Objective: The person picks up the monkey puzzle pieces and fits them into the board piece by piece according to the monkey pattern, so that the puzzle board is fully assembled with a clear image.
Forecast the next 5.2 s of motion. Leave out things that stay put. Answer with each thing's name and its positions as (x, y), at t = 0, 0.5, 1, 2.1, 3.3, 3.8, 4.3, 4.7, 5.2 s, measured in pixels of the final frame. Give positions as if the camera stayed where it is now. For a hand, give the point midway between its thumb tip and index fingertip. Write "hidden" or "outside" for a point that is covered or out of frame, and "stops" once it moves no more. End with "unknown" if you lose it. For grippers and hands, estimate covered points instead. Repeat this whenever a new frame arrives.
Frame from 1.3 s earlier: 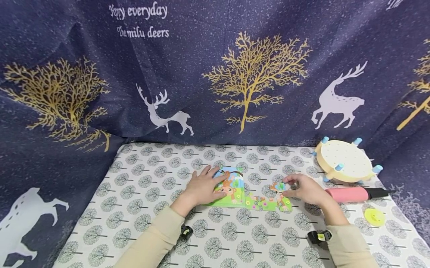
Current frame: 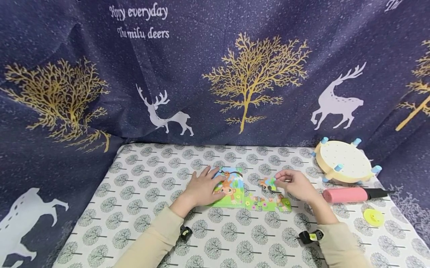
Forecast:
blue and green puzzle piece with monkey arm: (268, 184) (244, 185) (236, 184) stops
right hand: (274, 182) (251, 182) (239, 184) (239, 184) (254, 197) (253, 206) (254, 206) (254, 205) (253, 198)

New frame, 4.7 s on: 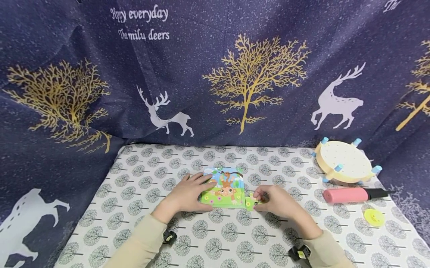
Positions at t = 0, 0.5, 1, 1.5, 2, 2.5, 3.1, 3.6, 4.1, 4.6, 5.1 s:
green puzzle piece with yellow flower: (251, 203) (251, 200) (228, 197) (210, 197) (210, 197) (208, 201) stops
left hand: (215, 196) (213, 195) (213, 194) (213, 193) (212, 189) (212, 190) (214, 189) (217, 187) (218, 187) unknown
right hand: (254, 205) (254, 198) (232, 193) (218, 194) (213, 194) (223, 190) (247, 187) (264, 198) (270, 208) (271, 208) (272, 203)

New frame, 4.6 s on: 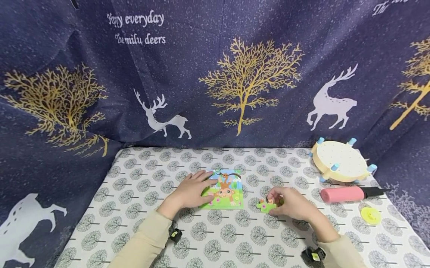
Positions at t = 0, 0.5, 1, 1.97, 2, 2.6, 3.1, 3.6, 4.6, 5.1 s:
green puzzle piece with pink flower: (267, 206) (266, 205) (252, 199) (219, 198) (219, 198) (220, 199) (221, 204) stops
right hand: (269, 208) (269, 204) (255, 196) (223, 196) (223, 196) (226, 194) (243, 193) (269, 196) (284, 209) (286, 203)

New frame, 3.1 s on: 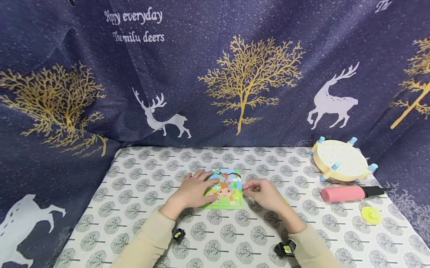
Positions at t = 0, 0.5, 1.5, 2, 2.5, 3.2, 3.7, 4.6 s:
green corner puzzle piece with monkey hand: (287, 202) (287, 202) (284, 204) (283, 205) (267, 201) (238, 197) stops
left hand: (218, 188) (222, 189) (227, 186) stops
right hand: (243, 192) (269, 196) (284, 208) (286, 203) (269, 198) (242, 194) (237, 195) (235, 197)

